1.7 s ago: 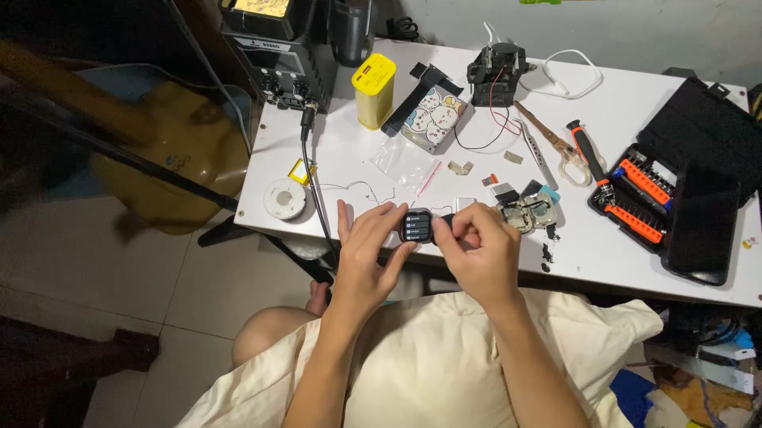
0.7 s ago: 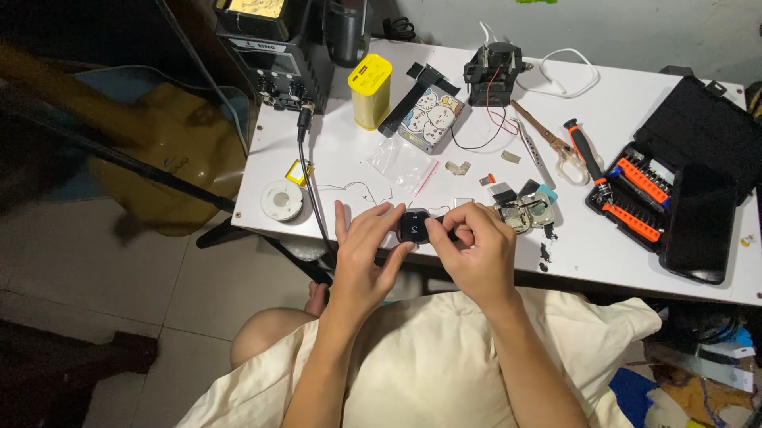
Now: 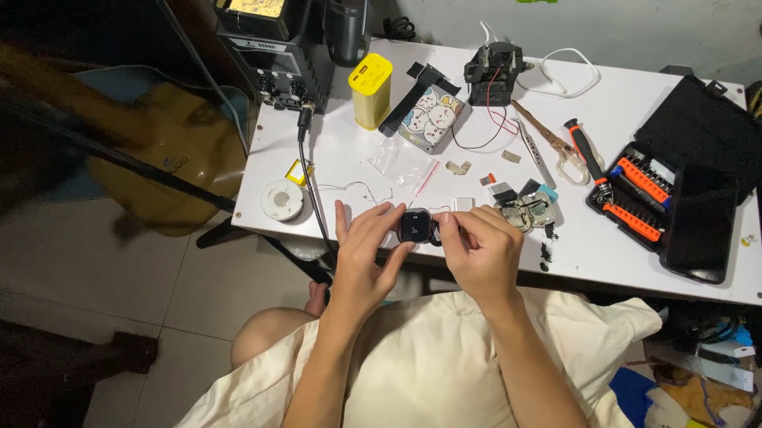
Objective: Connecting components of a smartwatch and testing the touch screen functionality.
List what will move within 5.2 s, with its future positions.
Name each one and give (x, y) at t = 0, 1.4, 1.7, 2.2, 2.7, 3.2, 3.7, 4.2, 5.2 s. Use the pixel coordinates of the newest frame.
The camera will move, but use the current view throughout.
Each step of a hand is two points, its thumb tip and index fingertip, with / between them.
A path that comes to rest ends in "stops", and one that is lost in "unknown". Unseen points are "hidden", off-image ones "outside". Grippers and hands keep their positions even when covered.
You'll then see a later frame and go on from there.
right hand: (445, 212)/(436, 221) (422, 229)/(448, 235) (426, 221)/(452, 238) (428, 215)/(454, 236) (424, 219)/(452, 237) (422, 231)/(450, 235) (428, 226)/(456, 234) (438, 215)/(461, 235) (438, 213)/(434, 226)

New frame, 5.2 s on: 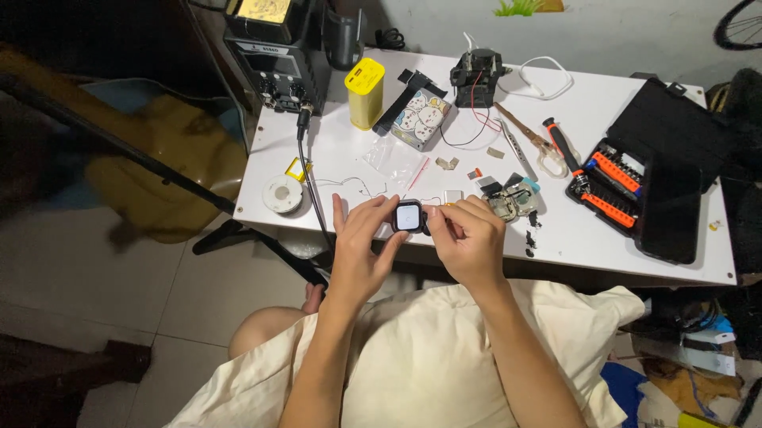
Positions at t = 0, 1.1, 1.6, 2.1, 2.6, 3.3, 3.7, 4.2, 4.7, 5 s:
smartwatch body with touch screen: (407, 216) (406, 222) (400, 230) (398, 235) (401, 240) (403, 232) (403, 225) stops
left hand: (408, 233)/(398, 196) (407, 235)/(396, 200) (401, 241)/(390, 208) (401, 245)/(388, 212) (399, 251)/(390, 218) (402, 244)/(392, 210) (404, 240)/(393, 204) (401, 239)/(387, 199) (396, 244)/(389, 204) (396, 245)/(388, 204)
right hand: (429, 205)/(427, 217) (433, 213)/(431, 230) (427, 225)/(426, 240) (424, 239)/(421, 247) (429, 238)/(426, 253) (428, 227)/(425, 239) (413, 225)/(423, 224) (406, 231)/(417, 216) (410, 236)/(419, 213) (412, 237)/(418, 212)

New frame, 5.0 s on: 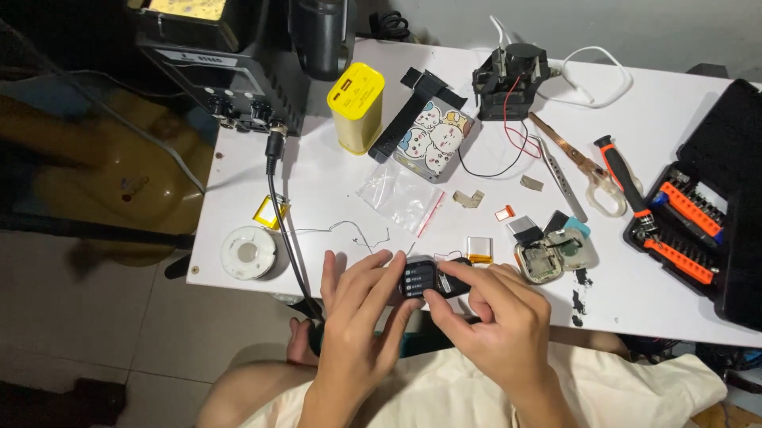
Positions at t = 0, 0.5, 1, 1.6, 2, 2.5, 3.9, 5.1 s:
smartwatch body with touch screen: (418, 278) (420, 277) (419, 277) (417, 277) (416, 278) (416, 278) (418, 287) (404, 290)
left hand: (416, 307)/(406, 258) (417, 306)/(406, 256) (418, 307)/(405, 258) (417, 308)/(406, 257) (417, 308)/(405, 258) (415, 308)/(403, 260) (414, 311)/(407, 266) (393, 302)/(394, 267)
right hand: (436, 296)/(445, 267) (436, 287)/(445, 263) (438, 289)/(446, 263) (437, 292)/(445, 264) (438, 302)/(443, 263) (433, 296)/(442, 265) (457, 293)/(447, 276) (600, 345)/(566, 310)

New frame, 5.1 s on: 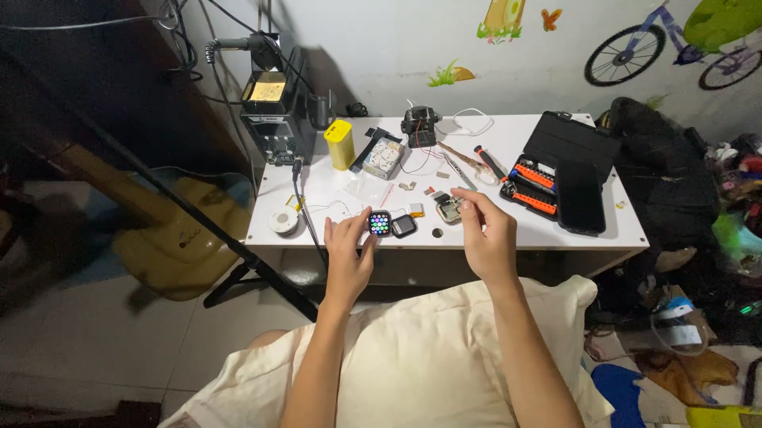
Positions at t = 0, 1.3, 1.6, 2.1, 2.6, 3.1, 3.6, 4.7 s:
black smartwatch cover panel: (404, 225) (404, 225) (409, 229) (412, 230) (431, 222) (429, 230) (431, 228) (419, 228)
left hand: (375, 235)/(372, 206) (377, 234)/(379, 213) (375, 233)/(379, 210) (371, 232)/(381, 207) (372, 232)/(376, 216) (376, 248)/(381, 233) (379, 251)/(381, 235) (287, 178)/(280, 167)
right hand: (467, 204)/(450, 194) (446, 216)/(443, 215) (396, 242)/(419, 220) (402, 239)/(414, 218) (440, 222)/(437, 204) (433, 223)/(431, 202) (435, 217)/(427, 202) (579, 207)/(603, 184)

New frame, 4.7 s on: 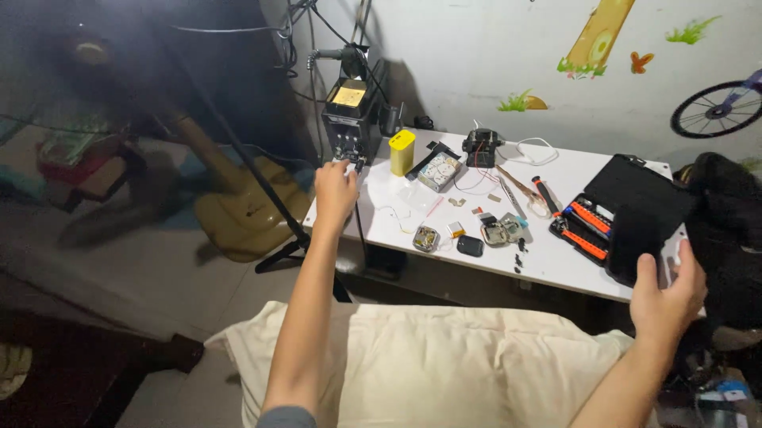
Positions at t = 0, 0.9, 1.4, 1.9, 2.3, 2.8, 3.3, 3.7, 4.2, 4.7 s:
black smartphone: (641, 244) (641, 255) (644, 256) (652, 254) stops
left hand: (352, 175)/(348, 163) (338, 104)/(355, 135) (349, 99)/(348, 131) (349, 102)/(354, 114) (350, 101)/(360, 112) (356, 99)/(334, 134) (360, 182)/(360, 172) (330, 380)/(316, 351) (316, 421)/(301, 396) (298, 422)/(289, 396)
right hand: (646, 263)/(681, 243) (650, 283)/(642, 264) (656, 288)/(648, 264) (661, 294)/(663, 259) (671, 284)/(673, 251) (673, 281)/(678, 250) (737, 291)/(730, 276) (498, 351)/(503, 353) (425, 347)/(433, 339) (425, 369)/(428, 353)

